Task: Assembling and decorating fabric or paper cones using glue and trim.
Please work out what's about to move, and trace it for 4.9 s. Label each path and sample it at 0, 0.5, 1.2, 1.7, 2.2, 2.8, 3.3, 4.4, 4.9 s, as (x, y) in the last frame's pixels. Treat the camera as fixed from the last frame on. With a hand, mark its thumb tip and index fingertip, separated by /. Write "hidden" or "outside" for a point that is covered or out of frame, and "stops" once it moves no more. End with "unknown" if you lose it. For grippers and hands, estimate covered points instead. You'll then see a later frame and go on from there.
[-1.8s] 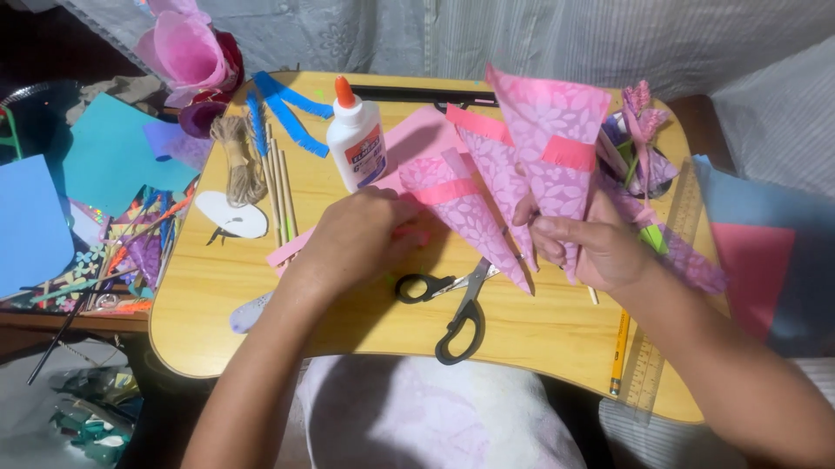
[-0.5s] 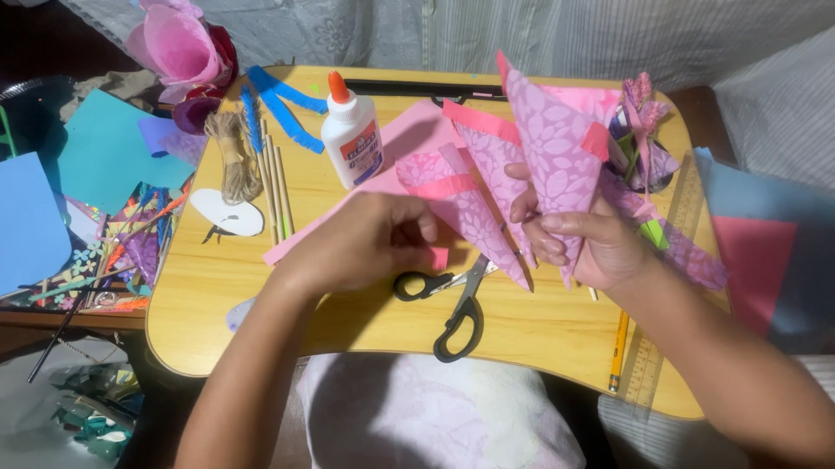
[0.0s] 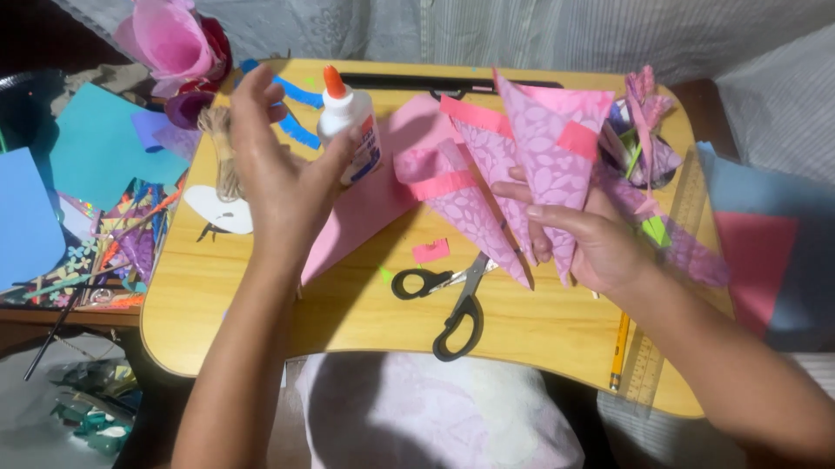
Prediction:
pink floral paper cone: (557, 163) (529, 178) (533, 170) (518, 178) (507, 202) (511, 207) stops
white glue bottle with orange tip: (350, 132) (341, 117) (349, 14) (301, 51) (360, 63) (385, 82) (388, 80) (390, 87) (386, 87)
left hand: (351, 129)/(268, 68) (376, 142)/(356, 129) (338, 49)/(303, 33) (307, 55)/(301, 44) (398, 108)/(377, 80) (426, 124)/(408, 99) (432, 121)/(414, 103) (436, 127)/(418, 107) (436, 127)/(418, 112)
right hand: (530, 214)/(509, 179) (519, 235)/(487, 195) (523, 223)/(496, 194) (523, 218)/(482, 202) (508, 242)/(497, 241) (506, 246)/(492, 257) stops

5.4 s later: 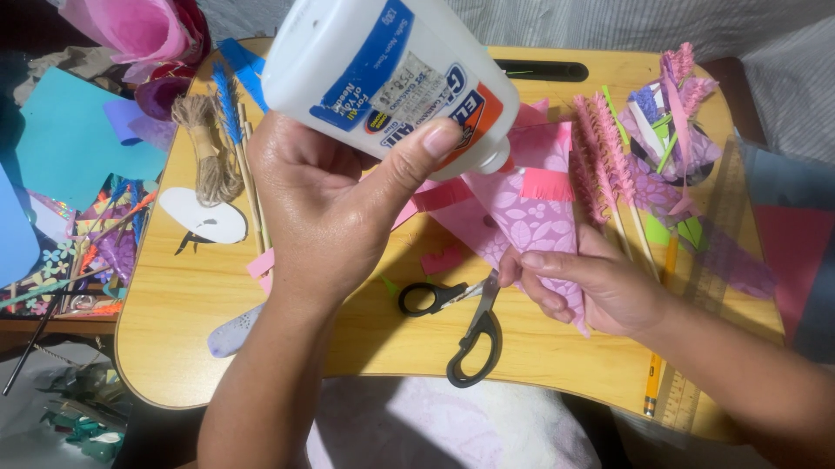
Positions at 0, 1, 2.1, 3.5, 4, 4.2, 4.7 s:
pink floral paper cone: (536, 214) (538, 210) (549, 180) (553, 182) (569, 172) (597, 154) (595, 147)
white glue bottle with orange tip: (391, 79) (377, 70) (283, 101) (308, 130) stops
small coral fringed paper strip: (442, 259) (442, 259) (442, 259) (451, 216) (532, 263) (530, 248) (543, 229)
left hand: (455, 129)/(426, 105) (440, 123)/(409, 98) (315, 143)/(319, 115) (421, 236)/(423, 235) (536, 279)/(502, 277) (507, 260)/(512, 230) (535, 233)/(538, 239)
right hand: (527, 261)/(508, 275) (531, 256)/(507, 277) (555, 237)/(507, 204) (551, 236)/(506, 200) (540, 257)/(521, 200) (543, 250)/(548, 229) (541, 249)/(548, 230)

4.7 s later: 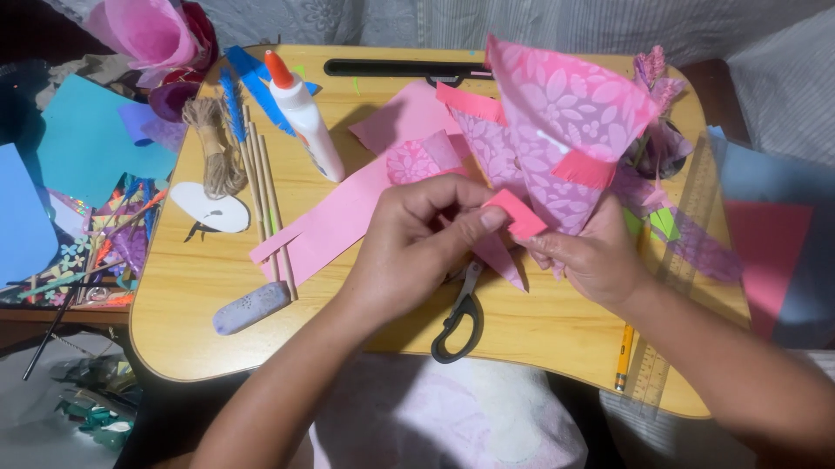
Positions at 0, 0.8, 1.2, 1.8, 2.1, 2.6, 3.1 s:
pink floral paper cone: (566, 141) (549, 144) (546, 147) (550, 148) (550, 149) (541, 171) (501, 206)
small coral fringed paper strip: (515, 214) (548, 213) (545, 212) (522, 206) (507, 190) (488, 215) (459, 214)
left hand: (501, 214)/(506, 220) (532, 209)/(535, 220) (528, 207)/(526, 223) (508, 202)/(504, 217) (489, 193)/(484, 185) (482, 204)/(493, 200) (454, 206)/(464, 201)
right hand: (519, 235)/(526, 218) (519, 235)/(531, 216) (512, 236)/(527, 206) (511, 238)/(517, 197) (507, 239)/(524, 238) (515, 249)/(506, 228) (563, 228)/(591, 106)

